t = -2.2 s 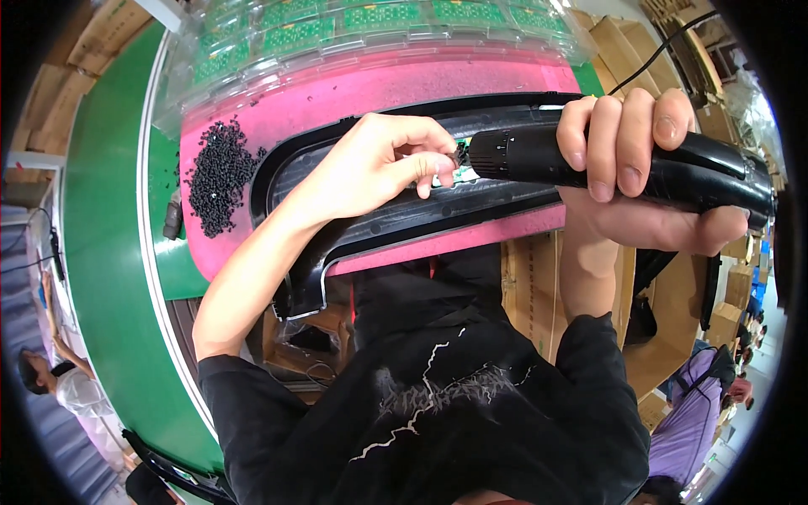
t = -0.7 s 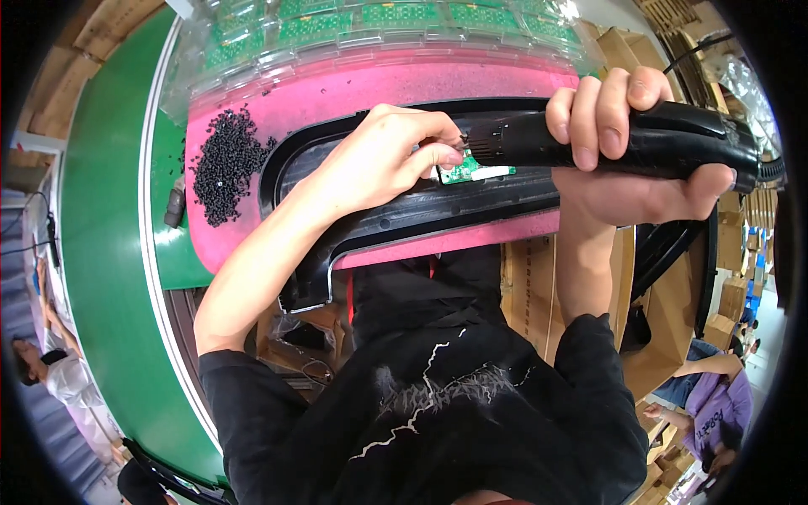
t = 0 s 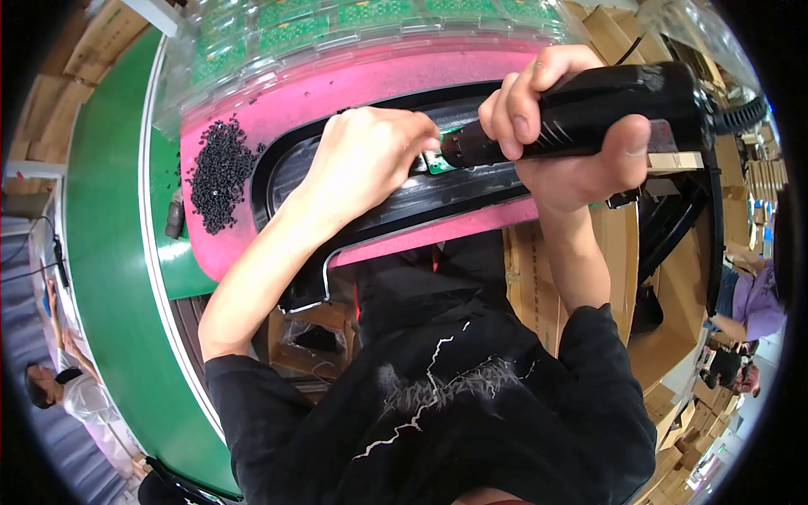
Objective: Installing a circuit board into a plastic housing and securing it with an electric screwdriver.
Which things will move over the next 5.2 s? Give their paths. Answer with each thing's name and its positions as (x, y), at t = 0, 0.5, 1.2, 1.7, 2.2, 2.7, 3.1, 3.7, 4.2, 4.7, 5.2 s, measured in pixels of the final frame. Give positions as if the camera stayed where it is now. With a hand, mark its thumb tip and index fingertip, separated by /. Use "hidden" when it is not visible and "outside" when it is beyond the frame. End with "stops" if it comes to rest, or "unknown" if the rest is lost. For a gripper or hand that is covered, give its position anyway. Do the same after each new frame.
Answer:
black electric screwdriver: (581, 116) (547, 111) (598, 142) (625, 126) (597, 96) (568, 78) (512, 44) (514, 54) stops
black plastic housing: (436, 192) (436, 192) (436, 192) (436, 192) (436, 192) (436, 192) (453, 187) (72, 199) (115, 323) (155, 388) (155, 388)
black plastic housing: (715, 240) (715, 240) (715, 240) (715, 240) (715, 240) (715, 240) (715, 240) (720, 233) (719, 208) (543, 172) (424, 165)
green circuit board: (444, 157) (444, 157) (444, 157) (444, 157) (444, 157) (444, 157) (434, 165) (60, 188) (110, 338) (149, 398) (149, 398)
left hand: (424, 138)/(424, 126) (413, 109)/(413, 108) (438, 157)/(434, 143) (433, 168)/(441, 145) (423, 151)/(425, 136) (339, 97)/(343, 70) (307, 169)/(291, 159) (133, 304)/(120, 289) (123, 347)/(124, 329) (237, 143)/(231, 113) (376, 131)/(365, 119)
right hand: (670, 136)/(529, 74) (543, 131)/(465, 95) (712, 223)/(595, 92) (707, 164)/(604, 85) (640, 94)/(564, 69) (614, 37)/(578, 43) (619, 59)/(612, 51) (707, 224)/(723, 217) (721, 208)/(729, 208) (590, 206)/(585, 193) (392, 29)/(376, 7)

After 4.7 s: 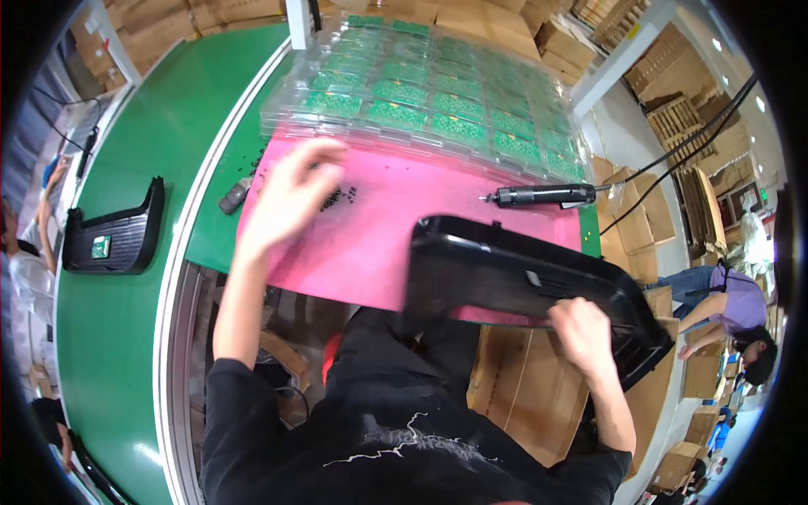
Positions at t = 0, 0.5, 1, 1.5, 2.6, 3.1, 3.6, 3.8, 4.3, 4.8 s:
black plastic housing: (530, 288) (460, 266) (438, 273) (452, 278) (462, 285) stops
green circuit board: (410, 28) (410, 28) (405, 32) (409, 20) (512, 265) (504, 260) stops
left hand: (333, 176)/(336, 151) (424, 219)/(419, 207) (419, 223)/(419, 215) (423, 223)/(417, 213) (458, 273)/(476, 237) (447, 273)/(462, 243) stops
right hand: (559, 325)/(558, 313) (466, 150)/(463, 129) (420, 37)/(425, 20) (417, 23)/(421, 22) (518, 286)/(533, 252) (509, 288)/(521, 255) (508, 286)/(521, 256) (509, 286)/(522, 256) (508, 287)/(520, 256) (569, 224)/(592, 197)

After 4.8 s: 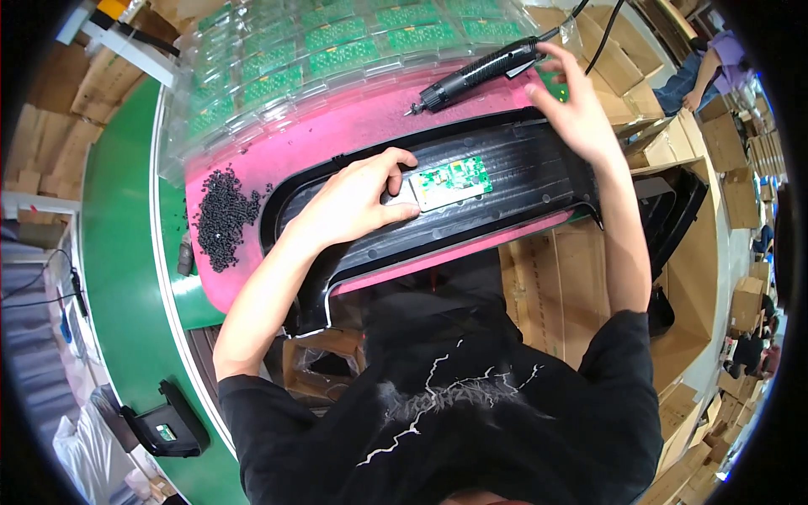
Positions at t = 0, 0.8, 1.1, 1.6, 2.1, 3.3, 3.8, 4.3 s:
black electric screwdriver: (480, 73) (504, 54) (513, 96) (568, 133) (574, 179) (554, 93) (553, 97) (534, 155)
green circuit board: (451, 183) (433, 190) stops
left hand: (411, 212)/(409, 166) (398, 166)/(406, 163) (407, 207)/(419, 208) (388, 160)/(396, 160) (418, 199)/(416, 188) (412, 202)/(413, 192) (408, 203)/(410, 193) (414, 199)/(413, 192)
right hand: (529, 93)/(543, 50) (597, 5)/outside (631, 38)/(510, 24) (694, 156)/(523, 83) (706, 298)/(594, 150) (570, 79)/(507, 72) (556, 86)/(507, 80) (668, 215)/(521, 122)

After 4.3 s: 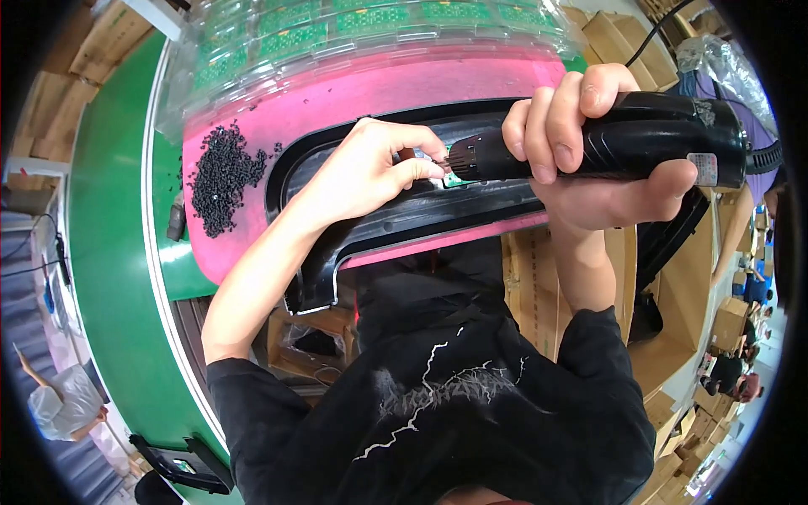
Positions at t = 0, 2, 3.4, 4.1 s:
black electric screwdriver: (600, 141) (586, 109) (605, 168) (627, 132)
left hand: (441, 174)/(439, 166) (440, 163)/(433, 148) (442, 180)/(447, 166) (424, 168)/(440, 147)
right hand: (708, 220)/(598, 107) (629, 95)/(542, 68) (708, 252)/(616, 126) (668, 138)/(600, 100)

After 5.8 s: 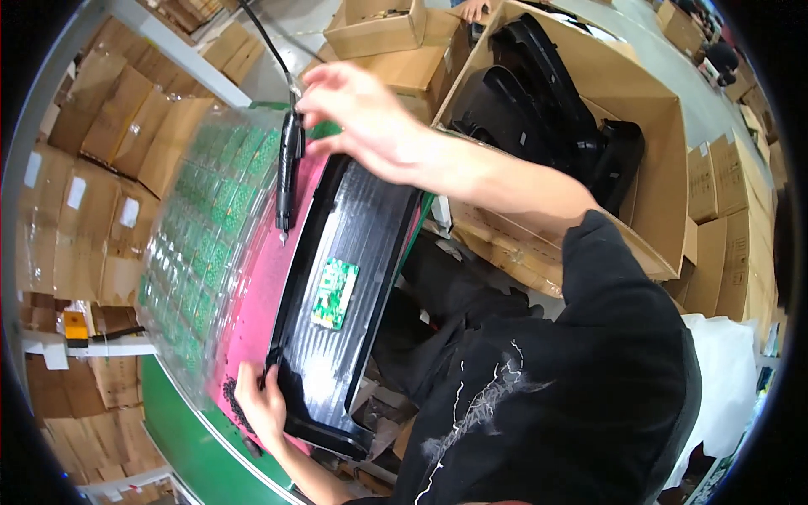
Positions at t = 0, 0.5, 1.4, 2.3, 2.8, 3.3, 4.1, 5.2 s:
black plastic housing: (343, 297) (203, 491) outside stops
black plastic housing: (555, 88) (555, 88) (390, 175) (326, 328) (332, 323) (335, 306) stops
green circuit board: (335, 294) (186, 490) outside stops
green circuit board: hidden hidden (125, 368) (140, 304) (131, 335) (170, 365) (300, 298) (308, 299)
left hand: (270, 373)/(261, 378) outside (216, 400)/(210, 385) (271, 339)/(271, 337) (274, 343)/(266, 343) (231, 353)/(226, 323) (316, 327)/(295, 302) (302, 324)/(279, 302)
right hand: (302, 100)/(308, 80) (517, 139)/(518, 133) (432, 210)/(419, 203) (148, 285)/(134, 277) (134, 308)/(130, 306) (207, 331)/(178, 307) (342, 269)/(312, 249) (346, 265)/(302, 240)

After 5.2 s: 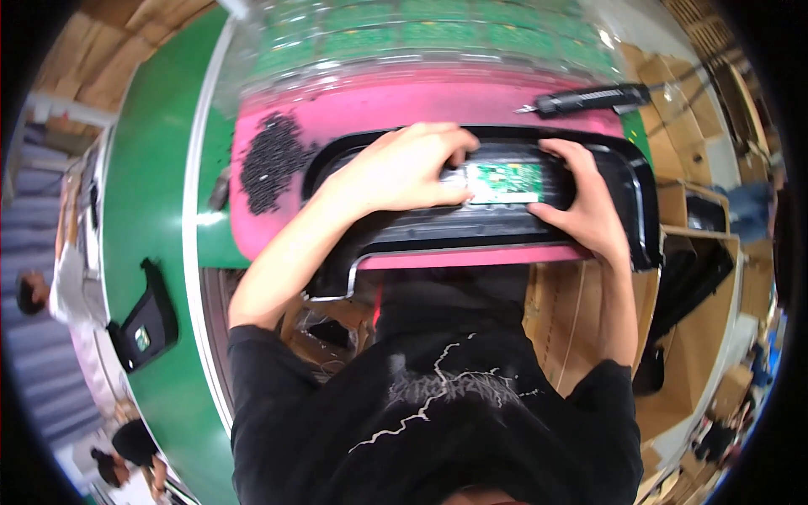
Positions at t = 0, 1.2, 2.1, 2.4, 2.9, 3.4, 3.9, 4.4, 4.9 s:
black electric screwdriver: (590, 100) (602, 67) (644, 161) (634, 155) (624, 147) (633, 118) (611, 108) (602, 102) (632, 175)
left hand: (466, 185)/(471, 143) (336, 129)/(335, 118) (473, 137)/(486, 128) (475, 144)/(482, 123) (478, 150)/(484, 134) (468, 142)/(462, 136) (469, 173)/(469, 164) (471, 171)/(469, 163) (475, 170)/(475, 156)
right hand: (541, 204)/(549, 145) (610, 37)/(599, 26) (731, 177)/(697, 107) (723, 170)/(687, 99) (690, 147)/(644, 85) (627, 88)/(604, 77) (589, 75)/(577, 76) (571, 75)/(561, 77) (736, 215)/(679, 131)

